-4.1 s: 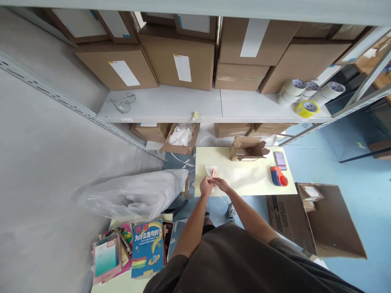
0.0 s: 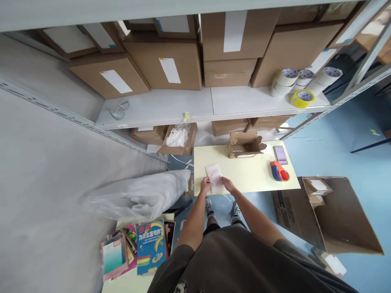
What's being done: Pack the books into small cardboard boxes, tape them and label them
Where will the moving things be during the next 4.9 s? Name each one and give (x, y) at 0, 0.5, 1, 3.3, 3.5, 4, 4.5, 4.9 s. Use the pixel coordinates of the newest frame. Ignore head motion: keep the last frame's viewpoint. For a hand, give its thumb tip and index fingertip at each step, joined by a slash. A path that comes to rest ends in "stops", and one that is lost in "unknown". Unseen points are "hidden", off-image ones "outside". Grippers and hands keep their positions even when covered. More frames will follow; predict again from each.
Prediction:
white foam wrapping sheet: (215, 178) (218, 170) (232, 163) (229, 164) (229, 164) hidden hidden hidden
small cardboard box: (246, 145) (246, 145) (246, 145) (227, 161) stops
left hand: (212, 183)/(211, 179) (215, 174)/(212, 168) (227, 153)/(225, 151) (222, 174)/(218, 163) (221, 172)/(218, 160) (223, 169)/(217, 150) (220, 165)/(220, 156) (220, 166)/(219, 158)
right hand: (220, 181)/(219, 180) (223, 175)/(223, 170) (238, 167)/(235, 163) (244, 166)/(242, 161) (241, 165)/(243, 158) (235, 167)/(236, 159) (237, 169)/(239, 157) (238, 168)/(237, 158)

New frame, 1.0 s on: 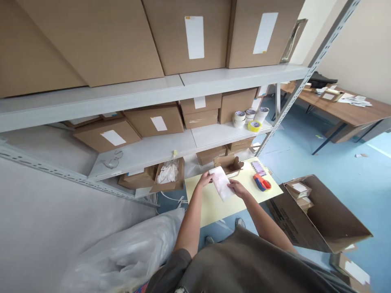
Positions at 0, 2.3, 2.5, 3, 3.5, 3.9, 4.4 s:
small cardboard box: (229, 165) (219, 183) stops
left hand: (216, 175)/(214, 174) (217, 197)/(211, 187) (215, 195)/(210, 184) (216, 191)/(208, 175) (213, 188)/(212, 180) (213, 189)/(211, 182) (209, 184)/(205, 180)
right hand: (227, 185)/(225, 183) (233, 183)/(231, 180) (230, 183)/(230, 177) (226, 187)/(226, 180) (229, 188)/(228, 177) (229, 188)/(226, 179) (229, 187)/(229, 174)

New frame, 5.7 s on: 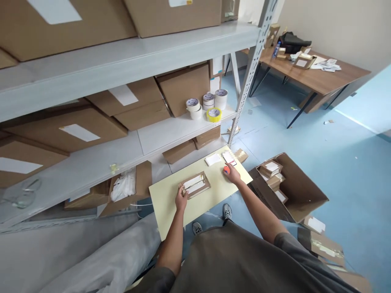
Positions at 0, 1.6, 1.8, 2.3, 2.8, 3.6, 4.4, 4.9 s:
red and blue tape dispenser: (228, 170) (197, 188) (195, 190) (192, 187) (192, 187) (197, 184) (203, 183) (202, 185)
left hand: (187, 191)/(185, 186) (183, 189)/(185, 190) (185, 187)/(187, 189) (179, 187)/(182, 189) (173, 187)/(176, 188) (173, 188)/(176, 187) (159, 199)/(162, 199) (170, 198)/(173, 199)

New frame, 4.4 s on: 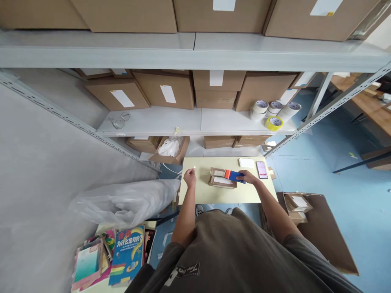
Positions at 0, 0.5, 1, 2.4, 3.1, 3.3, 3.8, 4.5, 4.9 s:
small cardboard box: (222, 179) (222, 179) (222, 179) (228, 177) (217, 176) (225, 178) (230, 177) (217, 175) (232, 180)
red and blue tape dispenser: (234, 176) (232, 177) (231, 177) (257, 184) (221, 174) (231, 176) (258, 185) (217, 175) (234, 181)
left hand: (193, 169)/(195, 170) (197, 173)/(199, 175) (206, 176)/(206, 178) (219, 172)/(219, 174) (212, 169)/(209, 168) (221, 171)/(222, 173) (226, 171)/(225, 174) (208, 171)/(207, 170) (223, 174)/(221, 173)
right hand: (235, 179)/(238, 178) (235, 179)/(237, 179) (233, 179)/(235, 178) (257, 183)/(264, 188) (222, 174)/(228, 176) (231, 176)/(237, 178) (259, 184)/(265, 188) (218, 175)/(223, 176) (235, 180)/(241, 182)

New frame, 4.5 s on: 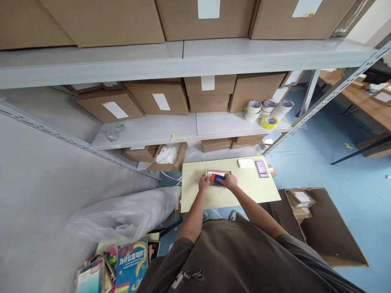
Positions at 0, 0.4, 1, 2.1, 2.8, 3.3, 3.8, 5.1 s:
small cardboard box: (218, 178) (234, 182) (230, 179) (220, 177) (221, 176) (220, 171) (220, 167) (219, 172)
red and blue tape dispenser: (218, 179) (235, 183) (257, 185) (249, 178) (253, 179) stops
left hand: (208, 175)/(207, 174) (224, 176)/(222, 176) (220, 174)/(218, 176) (216, 170)/(213, 172) (217, 170)/(213, 172) (217, 168)/(215, 169) (218, 182)/(213, 174) (241, 162)/(238, 159)
right hand: (218, 179)/(224, 179) (237, 182)/(243, 183) (257, 184)/(263, 189) (247, 178)/(254, 179) (250, 185)/(250, 182) (228, 176)/(227, 170) (227, 186)/(228, 176) (245, 170)/(243, 163)

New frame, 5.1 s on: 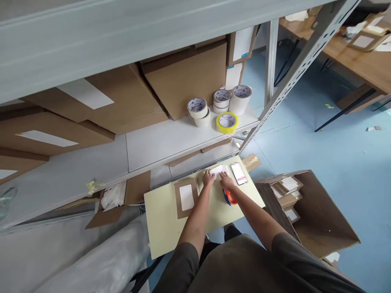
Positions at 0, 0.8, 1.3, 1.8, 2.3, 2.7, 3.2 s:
white shipping label: (217, 172) (225, 172) (225, 175) (194, 193) (145, 222) (143, 222) (148, 222)

